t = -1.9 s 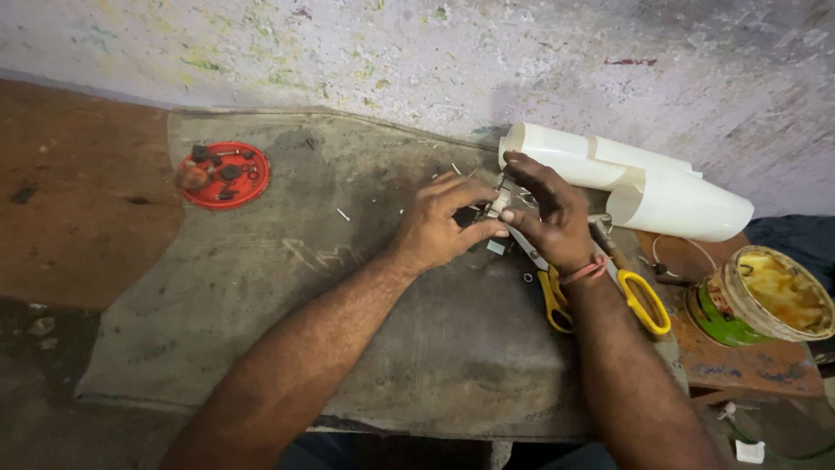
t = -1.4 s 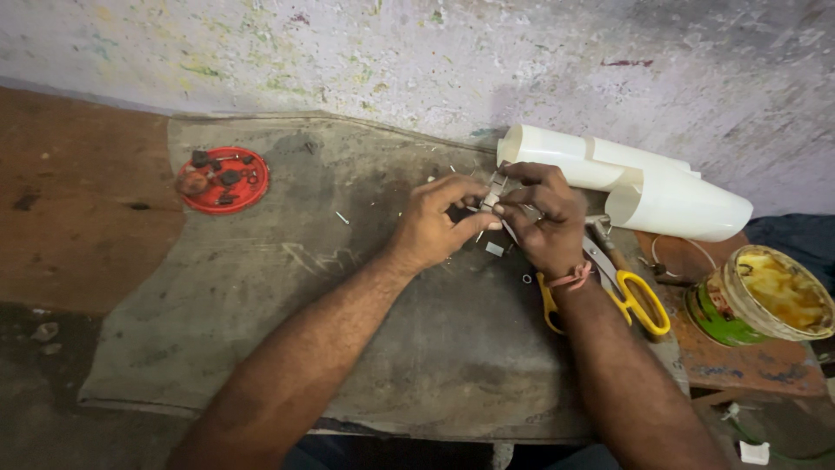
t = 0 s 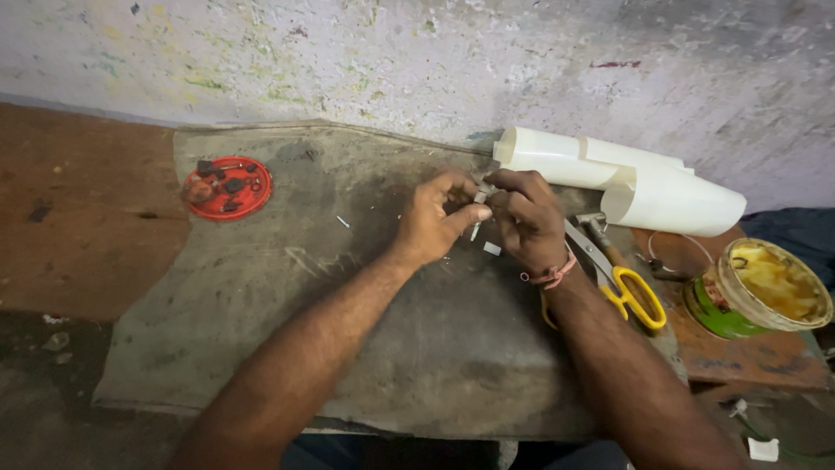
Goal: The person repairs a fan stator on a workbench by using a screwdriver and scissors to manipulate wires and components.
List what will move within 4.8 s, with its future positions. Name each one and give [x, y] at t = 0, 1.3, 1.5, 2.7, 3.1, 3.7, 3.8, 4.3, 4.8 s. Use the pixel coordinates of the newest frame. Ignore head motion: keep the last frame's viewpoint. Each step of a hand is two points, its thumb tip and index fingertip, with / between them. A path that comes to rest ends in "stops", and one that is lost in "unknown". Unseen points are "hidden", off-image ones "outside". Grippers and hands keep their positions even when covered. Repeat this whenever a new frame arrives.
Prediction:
round metal fan stator: [481, 200] [490, 197] [487, 197] [487, 196] [485, 201] [461, 196] [461, 195] [459, 195] [465, 190]
left hand: [485, 212]/[475, 196] [493, 218]/[482, 196] [493, 219]/[479, 198] [490, 215]/[477, 193] [482, 210]/[475, 193] [437, 175]/[436, 167] stops
right hand: [493, 199]/[493, 202] [494, 204]/[505, 160] [494, 203]/[495, 166] [499, 199]/[498, 164] [489, 200]/[491, 164] [460, 199]/[453, 168] [462, 200]/[452, 167] [467, 215]/[447, 169] [498, 186]/[487, 144]

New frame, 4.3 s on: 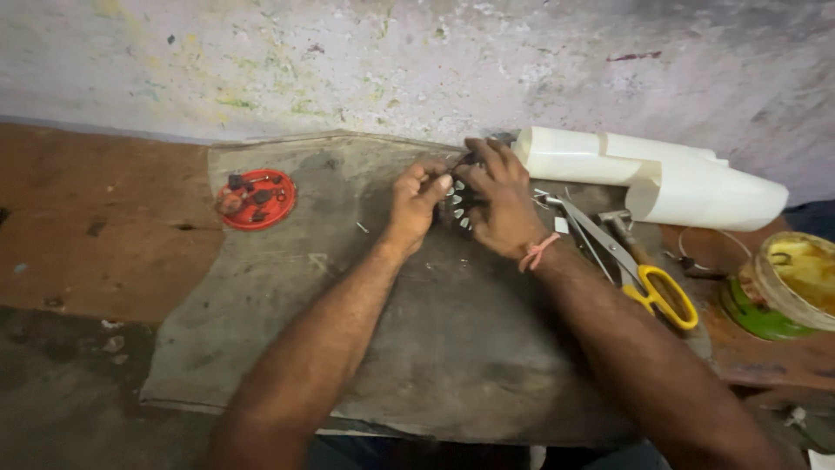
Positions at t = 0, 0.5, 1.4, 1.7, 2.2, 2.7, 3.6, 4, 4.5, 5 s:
round metal fan stator: [470, 196] [475, 190] [464, 196] [482, 193] [471, 197] [512, 214] [476, 224] [477, 229] [470, 236] [472, 238]
smaller yellow-handled scissors: [559, 267] [559, 267] [559, 267] [559, 267] [551, 267] [559, 268] [576, 245] [580, 238] [608, 272] [622, 275]
left hand: [447, 181]/[445, 172] [448, 177]/[447, 171] [445, 182]/[448, 173] [433, 181]/[435, 168] [443, 207]/[451, 181] [474, 209]/[482, 196] [476, 197]/[469, 163] [476, 207]/[484, 181] [485, 216]/[484, 170] [458, 200]/[468, 171]
right hand: [478, 214]/[456, 170] [506, 185]/[494, 145] [474, 195]/[458, 165] [552, 208]/[565, 178] [532, 238]/[543, 227] [539, 236]/[550, 230] [564, 220]/[578, 190] [569, 218]/[571, 186] [550, 246]/[535, 233] [562, 256]/[550, 241]

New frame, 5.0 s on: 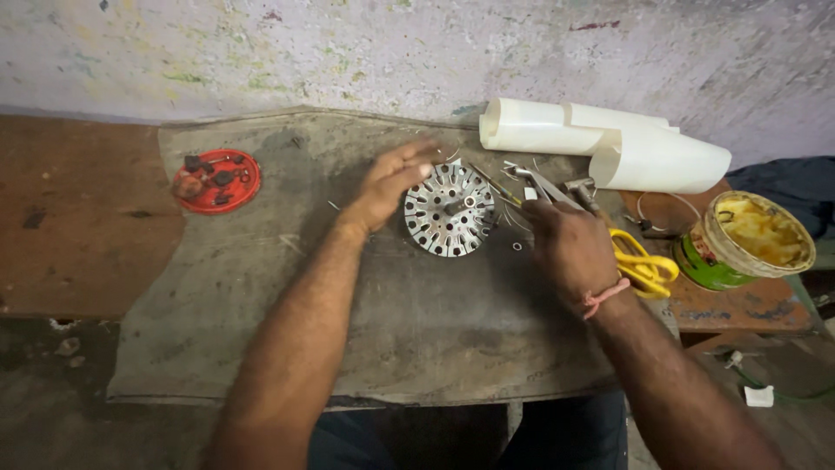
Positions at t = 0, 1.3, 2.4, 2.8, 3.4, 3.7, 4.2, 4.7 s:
round metal fan stator: [449, 209] [434, 186] [430, 180] stops
smaller yellow-handled scissors: [598, 238] [537, 230] [529, 255] stops
yellow screwdriver: [509, 198] [509, 198] [579, 167] [510, 208] [514, 189] [509, 179] [499, 189] [490, 163]
left hand: [433, 169]/[442, 139] [419, 145]/[427, 143] [403, 141]/[414, 147] [402, 143]/[416, 150] [403, 142]/[415, 152] stops
right hand: [539, 222]/[527, 207] [545, 217]/[557, 181] [605, 192]/[619, 174] [532, 227]/[538, 212] [537, 192]/[542, 182] [530, 178]/[539, 168] [526, 199]/[497, 189] [516, 168]/[499, 131]

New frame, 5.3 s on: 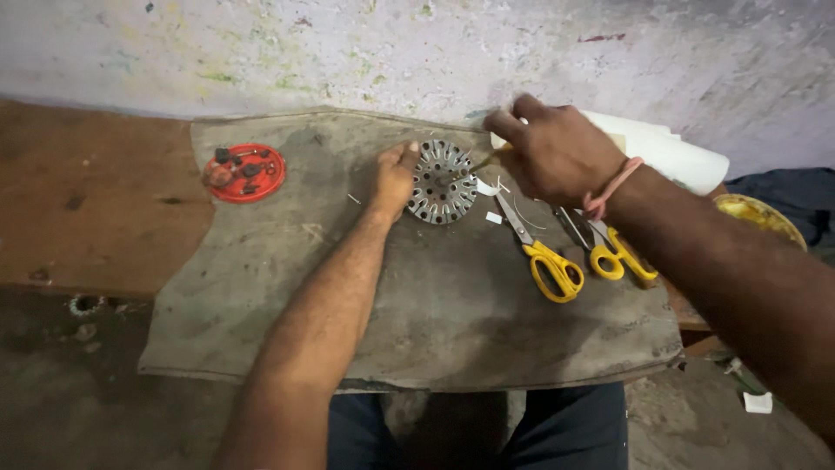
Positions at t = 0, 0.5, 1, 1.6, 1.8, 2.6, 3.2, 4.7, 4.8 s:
round metal fan stator: [438, 181] [442, 183] [441, 181] [439, 185] [440, 185] [442, 182] [444, 180] [454, 190] [455, 190]
yellow screwdriver: [500, 154] [495, 159] [515, 165] [585, 109] [557, 140] [467, 173] [476, 164] [464, 124] [468, 119]
left hand: [416, 146]/[425, 147] [416, 146]/[425, 152] [418, 144]/[424, 158] [415, 146]/[420, 162] [415, 148]/[423, 159] [417, 148]/[419, 144] [411, 149]/[411, 166] [456, 167]/[457, 149] [456, 164]/[456, 145]
right hand: [507, 154]/[505, 133] [515, 152]/[497, 141] [528, 154]/[543, 158] [629, 82]/[641, 87] [597, 106]/[606, 113] [469, 172]/[476, 161] [467, 152]/[470, 147] [454, 110]/[462, 74] [460, 112]/[467, 74]

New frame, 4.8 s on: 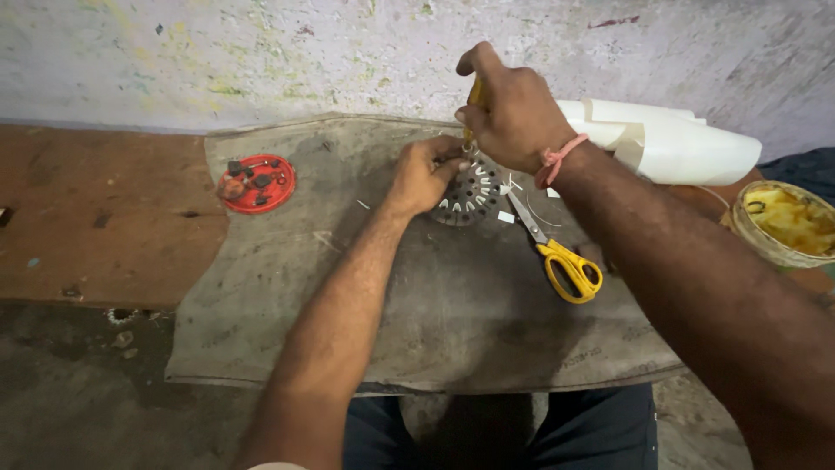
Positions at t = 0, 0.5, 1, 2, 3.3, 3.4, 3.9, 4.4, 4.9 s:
yellow screwdriver: [471, 117] [470, 121] [469, 111] [475, 102] [474, 118] [482, 107] [462, 113] [474, 109] [527, 69]
right hand: [462, 111]/[467, 71] [463, 95]/[469, 69] [456, 94]/[471, 58] [464, 77]/[466, 50] [474, 82]/[488, 60] [476, 67]/[490, 45] [461, 90]/[467, 65] [466, 80]/[478, 56] [545, 18]/[539, 21]

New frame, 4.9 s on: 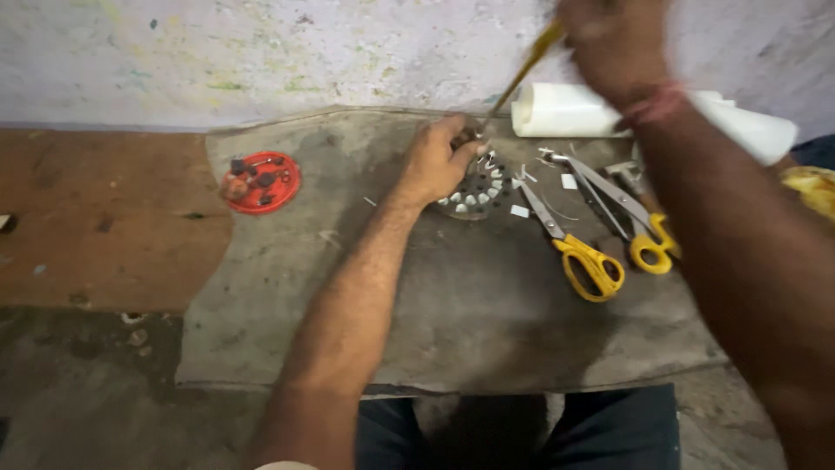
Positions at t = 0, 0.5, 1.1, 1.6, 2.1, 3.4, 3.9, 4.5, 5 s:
round metal fan stator: [472, 183] [474, 176] [468, 168] [479, 168] [466, 149] [458, 168] [455, 176] [445, 184] [443, 181]
yellow screwdriver: [540, 50] [601, 134] [607, 134] [581, 149] [593, 154] [540, 178] [540, 178] [599, 140] [606, 143]
left hand: [479, 146]/[472, 133] [470, 133]/[453, 129] [457, 124]/[447, 137] [491, 201]/[484, 191] [451, 113]/[435, 118] [458, 228]/[439, 122] [443, 170]/[435, 132] [422, 152]/[420, 147] [421, 150]/[419, 144]
right hand: outside [644, 120]/[690, 100] [622, 131]/[668, 114] [598, 144]/[623, 132] [613, 148]/[635, 139] [548, 222]/[563, 205] [558, 191]/[557, 182] [606, 126]/[616, 98] [562, 158]/[566, 147]

